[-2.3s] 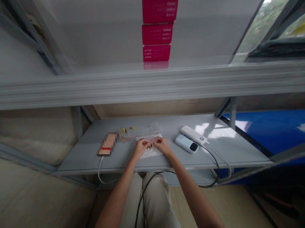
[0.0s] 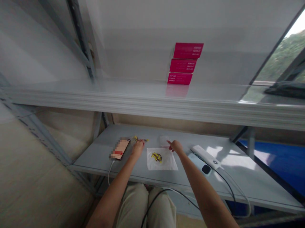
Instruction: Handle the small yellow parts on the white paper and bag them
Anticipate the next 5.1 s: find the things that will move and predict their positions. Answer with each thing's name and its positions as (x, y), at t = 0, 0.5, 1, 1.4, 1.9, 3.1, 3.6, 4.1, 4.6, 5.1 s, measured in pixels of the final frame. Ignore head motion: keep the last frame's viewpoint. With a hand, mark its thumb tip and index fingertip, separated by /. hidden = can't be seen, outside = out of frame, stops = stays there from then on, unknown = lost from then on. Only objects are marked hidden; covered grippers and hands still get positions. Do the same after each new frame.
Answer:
small zip bag for yellow parts: (144, 141) (143, 141) (153, 150) (154, 151) (155, 152) (154, 148) (155, 143) (156, 147) (158, 147) (159, 150)
left hand: (143, 144)/(144, 144) (144, 143)/(145, 143) (151, 150)/(153, 148) (153, 152)/(154, 152) (153, 151)/(154, 153) (150, 147)/(153, 150) (153, 144)/(150, 142) (155, 147)/(153, 142) (155, 151)/(155, 151) (155, 152)/(156, 153)
right hand: (167, 141)/(169, 149) (169, 141)/(172, 146) (154, 151)/(154, 147) (156, 151)/(154, 150) (156, 151)/(154, 151) (159, 149)/(159, 142) (164, 151)/(160, 148) (162, 153)/(161, 153) stops

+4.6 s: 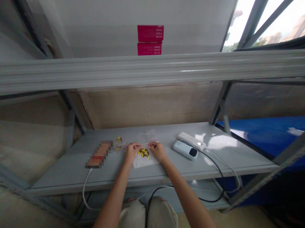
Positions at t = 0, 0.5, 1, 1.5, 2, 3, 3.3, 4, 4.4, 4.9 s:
small zip bag for yellow parts: (144, 142) (145, 146) (145, 146) (146, 147) (146, 147) (152, 134) stops
small zip bag for yellow parts: hidden hidden hidden hidden hidden hidden (118, 142) (141, 142) (144, 143) (145, 144)
left hand: (141, 147)/(141, 147) (142, 149)/(142, 149) (143, 147)/(144, 148) (145, 149)/(144, 149) (144, 149)/(143, 150) (125, 142)/(127, 138) (119, 145)/(121, 146) (138, 140)/(141, 140) (143, 144)/(144, 144) (143, 144)/(146, 145)
right hand: (149, 147)/(148, 147) (151, 148)/(148, 148) (148, 148)/(147, 148) (146, 149)/(148, 150) (147, 149)/(149, 150) (156, 135)/(160, 133) (156, 136)/(160, 134) (145, 141)/(143, 140) (143, 143)/(142, 141) (146, 143)/(143, 143)

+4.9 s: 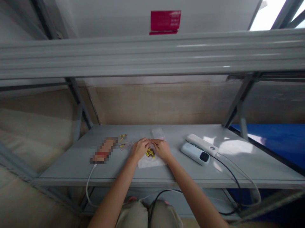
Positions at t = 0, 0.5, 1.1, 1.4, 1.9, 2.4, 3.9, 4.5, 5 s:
small zip bag for yellow parts: (151, 144) (151, 143) (150, 140) (146, 138) (145, 137) (148, 139) (150, 145) (150, 144) (150, 137)
left hand: (149, 144)/(152, 144) (149, 145)/(150, 146) (146, 137)/(145, 135) (144, 138)/(141, 133) (143, 138)/(140, 133) (146, 140)/(143, 131) unknown

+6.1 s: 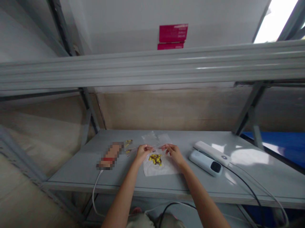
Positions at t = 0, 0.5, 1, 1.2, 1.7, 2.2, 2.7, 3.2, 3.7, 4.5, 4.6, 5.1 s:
small zip bag for yellow parts: (152, 141) (163, 139) stops
small zip bag for yellow parts: hidden hidden (128, 144) (131, 142) (153, 148) (155, 150) (155, 152) (154, 147) (156, 150) (151, 143) (151, 143) (154, 148)
left hand: (154, 149)/(152, 150) (141, 146)/(143, 142) (128, 149)/(129, 151) (130, 146)/(132, 147) (150, 147)/(151, 149) (153, 151)/(156, 153) (152, 152)/(151, 154) (153, 149)/(151, 142) (151, 145)/(153, 146) (150, 144)/(147, 140) (150, 145)/(147, 139) (155, 154)/(153, 142)
right hand: (165, 144)/(161, 149) (167, 143)/(165, 148) (169, 143)/(168, 150) (170, 142)/(169, 151) (157, 150)/(156, 145) (157, 150)/(154, 149) (158, 152)/(156, 149) (160, 149)/(156, 151) (161, 149)/(157, 150) (159, 150)/(158, 150) (159, 151)/(158, 152) (159, 153)/(158, 155)

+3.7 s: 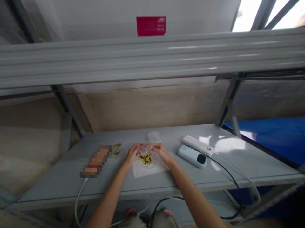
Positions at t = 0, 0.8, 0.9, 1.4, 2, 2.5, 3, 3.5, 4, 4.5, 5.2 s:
small zip bag for yellow parts: (144, 149) (140, 143) (139, 143) (143, 147) (144, 147) (145, 148) (145, 148) (144, 143) (143, 144) (152, 137) (152, 138)
small zip bag for yellow parts: (117, 155) (117, 155) (117, 155) (117, 155) (117, 155) (117, 155) (117, 155) (117, 155) (117, 155) (119, 151) (121, 145)
left hand: (139, 145)/(142, 145) (138, 144)/(135, 140) (138, 145)/(135, 139) (144, 154)/(141, 142) (142, 152)/(141, 152) (143, 153)/(142, 152) (141, 152)/(141, 153) (143, 153)/(143, 152) (144, 154)/(144, 155) (128, 148)/(129, 144) (125, 144)/(126, 142)
right hand: (149, 148)/(146, 149) (148, 148)/(147, 149) (148, 150)/(147, 150) (148, 152)/(147, 153) (148, 149)/(147, 150) (149, 150)/(148, 151) (148, 151)/(147, 152) (147, 152)/(147, 152) (147, 153)/(146, 154) (156, 140)/(154, 146) (157, 140)/(158, 146)

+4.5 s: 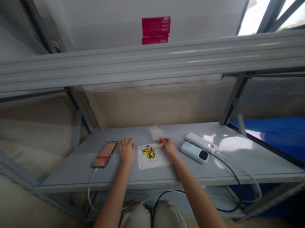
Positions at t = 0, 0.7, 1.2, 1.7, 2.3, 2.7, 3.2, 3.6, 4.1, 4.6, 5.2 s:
small zip bag for yellow parts: (125, 145) (129, 140) (143, 144) (145, 146) (148, 138) (135, 140) (147, 145) (148, 146) (149, 147) (148, 144) (146, 142)
left hand: (133, 143)/(134, 139) (131, 140)/(132, 138) (139, 141)/(143, 141) (144, 144)/(142, 141) (141, 142)/(142, 143) (138, 141)/(137, 142) (145, 147)/(148, 148) (147, 148)/(147, 148) (146, 147)/(149, 148) (143, 146)/(145, 148) (144, 141)/(142, 134)
right hand: (160, 136)/(158, 142) (161, 137)/(161, 142) (146, 150)/(145, 145) (152, 143)/(150, 143) (154, 140)/(156, 131) (153, 143)/(149, 143) (149, 146)/(147, 145) (148, 146)/(146, 146) (150, 145)/(148, 145) (153, 145)/(152, 146) (155, 143)/(149, 139)

